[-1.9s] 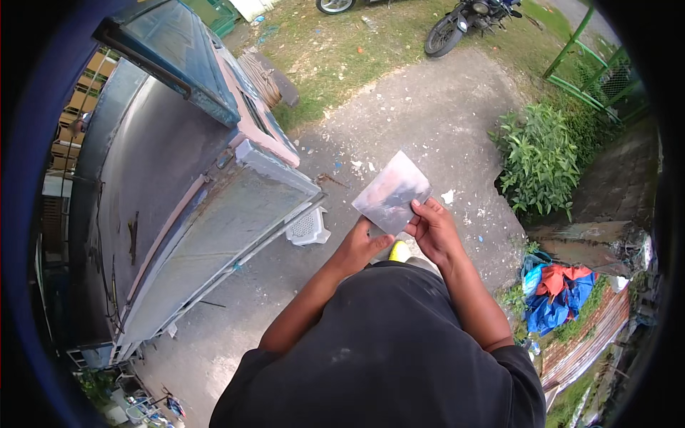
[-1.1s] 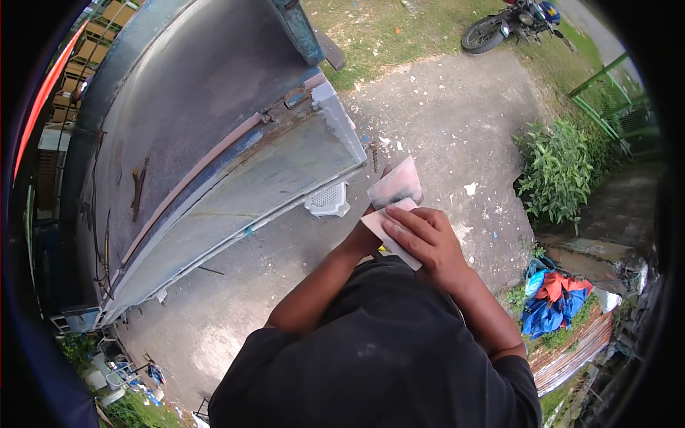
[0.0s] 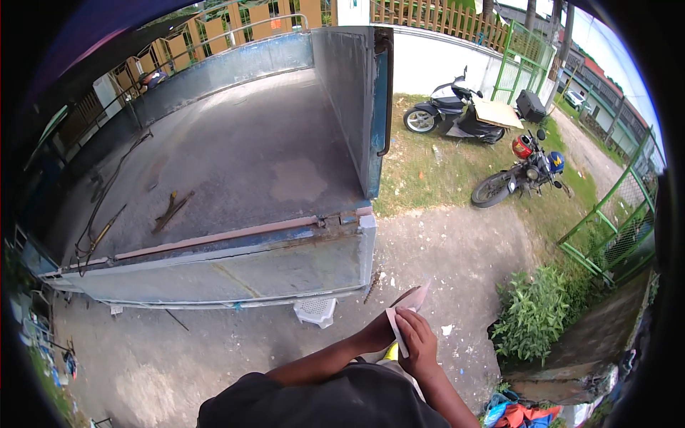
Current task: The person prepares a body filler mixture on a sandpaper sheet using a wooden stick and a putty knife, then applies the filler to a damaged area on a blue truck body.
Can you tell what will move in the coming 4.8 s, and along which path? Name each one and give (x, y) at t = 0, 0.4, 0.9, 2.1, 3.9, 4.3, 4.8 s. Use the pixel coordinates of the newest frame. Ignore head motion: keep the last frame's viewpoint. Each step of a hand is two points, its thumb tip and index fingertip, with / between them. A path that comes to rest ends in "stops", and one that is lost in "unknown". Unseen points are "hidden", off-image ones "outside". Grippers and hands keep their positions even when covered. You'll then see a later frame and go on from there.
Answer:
metal putty scraper blade with pink filler edge: (413, 297) (398, 312) (396, 317) (406, 316) hidden hidden (385, 304)
dark smudged metal putty scraper blade: (397, 332) (414, 309) (418, 297) (419, 319) (408, 324) (416, 318) (421, 336)
left hand: (405, 329)/(406, 300) (403, 330)/(408, 296) (396, 334)/(405, 296) (401, 334)/(413, 295) (398, 339)/(409, 297) (397, 338)/(411, 297) (372, 303)/(384, 302)
right hand: (402, 335)/(397, 315) (413, 320)/(412, 301) (412, 309)/(413, 292) (419, 326)/(417, 308) (410, 326)/(411, 310) (417, 319)/(416, 306) (427, 340)/(429, 319)

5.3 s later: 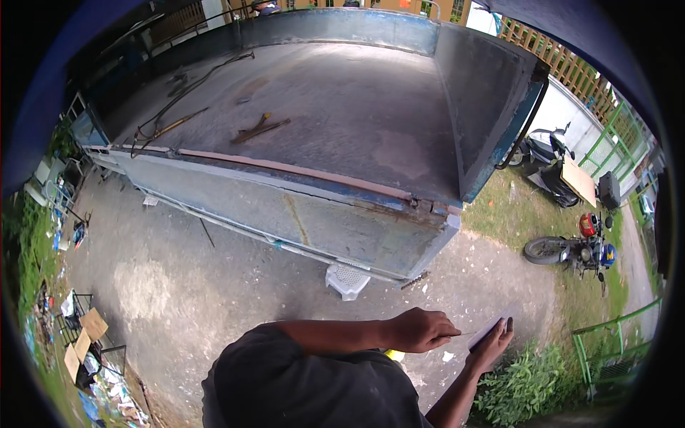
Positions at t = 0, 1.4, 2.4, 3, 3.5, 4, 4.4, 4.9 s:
metal putty scraper blade with pink filler edge: (458, 335) (480, 364) (465, 360) (453, 332) (438, 322) (452, 316) (448, 327) (446, 336)
dark smudged metal putty scraper blade: (486, 335) (477, 383) hidden hidden (490, 352) (432, 348) (469, 329) (473, 329)
left hand: (447, 340)/(458, 329) (469, 336)/(470, 333) (434, 356)/(435, 361) (443, 346)/(452, 339) (433, 337)/(443, 318) (445, 343)/(461, 317) (440, 339)/(463, 310) (437, 350)/(459, 326)
right hand: (502, 323)/(507, 318) (500, 376)/(494, 363) (491, 363)/(484, 351) (474, 344)/(470, 333) (494, 355)/(498, 347) (442, 344)/(450, 328) (452, 335)/(463, 320) (467, 335)/(472, 323)

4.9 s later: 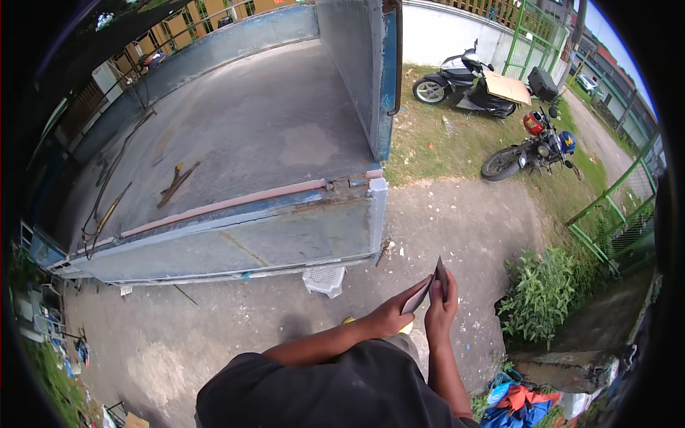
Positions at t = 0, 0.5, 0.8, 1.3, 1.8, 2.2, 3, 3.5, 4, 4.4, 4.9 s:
metal putty scraper blade with pink filler edge: (416, 297) (415, 296) (420, 301) (398, 296) (414, 267) (420, 297) (422, 320) (409, 273) (397, 266) (396, 264) hidden
dark smudged metal putty scraper blade: (441, 279) (432, 302) (441, 294) (446, 293) (417, 313) (441, 318) (443, 332) (425, 296) (416, 282) (418, 276) (408, 269)
left hand: (415, 315)/(426, 282) (420, 307)/(425, 278) (418, 315)/(427, 294) (402, 312)/(409, 287) (400, 284)/(404, 275) (408, 328)/(395, 329) (331, 212)/(325, 196) (357, 272)/(358, 278) (362, 315)/(361, 304) (369, 293)/(364, 282) (374, 301)/(367, 286)
right hand: (437, 288)/(438, 274) (434, 303)/(434, 285) (428, 304)/(434, 284) (463, 282)/(466, 272) (428, 294)/(431, 284) (453, 305)/(453, 306) (448, 320)/(449, 321) (440, 281)/(435, 280) (429, 265)/(421, 266) (420, 266)/(412, 266) (417, 272)/(411, 269)

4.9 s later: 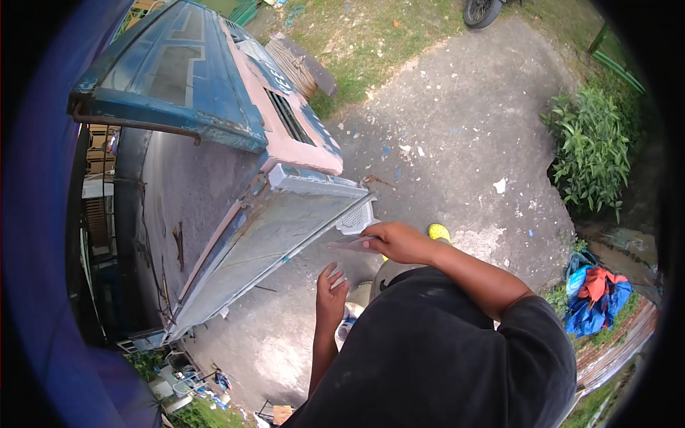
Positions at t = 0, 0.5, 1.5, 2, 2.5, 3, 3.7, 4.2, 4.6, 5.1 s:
metal putty scraper blade with pink filler edge: hidden hidden hidden hidden (403, 272) (393, 284) (404, 269) (445, 162) (435, 88) (371, 72)
dark smudged metal putty scraper blade: (356, 245) (361, 247) (357, 293) (360, 273) (413, 283) (402, 295) (415, 279) (461, 194) (429, 126) (372, 89)
left hand: (345, 282)/(337, 266) (317, 330)/(348, 313) (357, 300)/(357, 292) (327, 291)/(328, 272) (398, 318)/(391, 310) unknown
right hand: (367, 246)/(364, 240) (371, 254)/(368, 249) (369, 297)/(370, 292) (373, 268)/(370, 266) (420, 270)/(418, 271) (410, 283)/(409, 284) (419, 268)/(418, 270) (476, 175)/(468, 172) (457, 110)/(450, 107) (391, 70)/(397, 44)

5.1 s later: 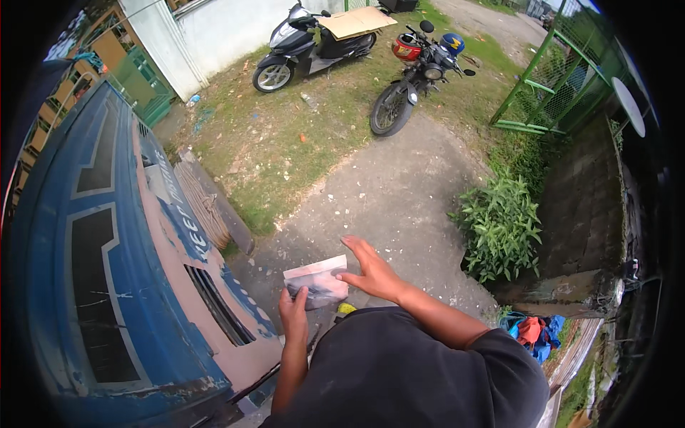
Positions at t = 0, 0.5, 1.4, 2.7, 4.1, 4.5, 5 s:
metal putty scraper blade with pink filler edge: (315, 267) (285, 270) (237, 273) (210, 275) (228, 288) (234, 295) (254, 298)
dark smudged metal putty scraper blade: (318, 289) (305, 227) (210, 216) (159, 227) (170, 264) (175, 281) (190, 291)
left hand: (307, 287)/(304, 278) (303, 238)/(303, 232) (211, 257)/(221, 254) (184, 287)/(197, 287) (203, 306)/(215, 305) (209, 311)/(219, 310) (221, 316)/(229, 313)
right hand: (343, 277)/(347, 241) (308, 225)/(301, 210) (205, 209)/(202, 212) (164, 226)/(165, 230) (177, 262)/(176, 265) (184, 279)/(187, 281) (192, 286)/(194, 293)

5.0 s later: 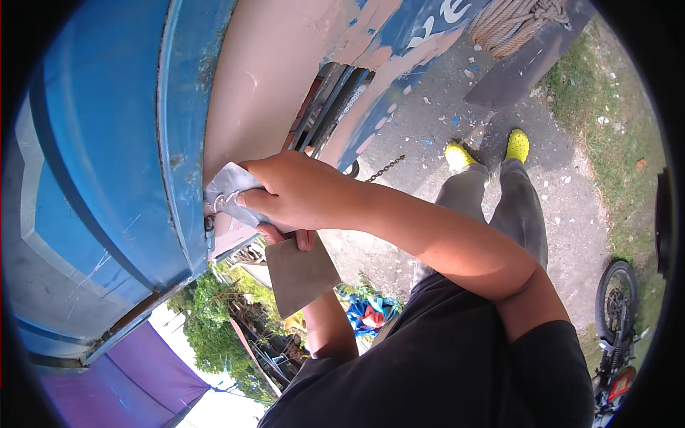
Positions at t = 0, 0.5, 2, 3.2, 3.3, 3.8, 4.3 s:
metal putty scraper blade with pink filler edge: (301, 274) hidden (417, 288) (259, 281) (251, 279) (236, 283) (244, 277)
dark smudged metal putty scraper blade: (236, 195) hidden hidden (240, 257) (239, 257) (220, 259) (228, 276)
left hand: (255, 235)/(284, 198) (432, 230)/(437, 224) (405, 275)/(411, 272) (246, 261)/(251, 263) (237, 260)/(243, 263) (227, 274)/(221, 267) (228, 269)/(226, 254)
right hand: (245, 197)/(248, 184) (599, 189)/(601, 185) (503, 243)/(515, 234) (234, 254)/(238, 249) (233, 256)/(239, 251) (213, 256)/(215, 252) (223, 275)/(224, 270)

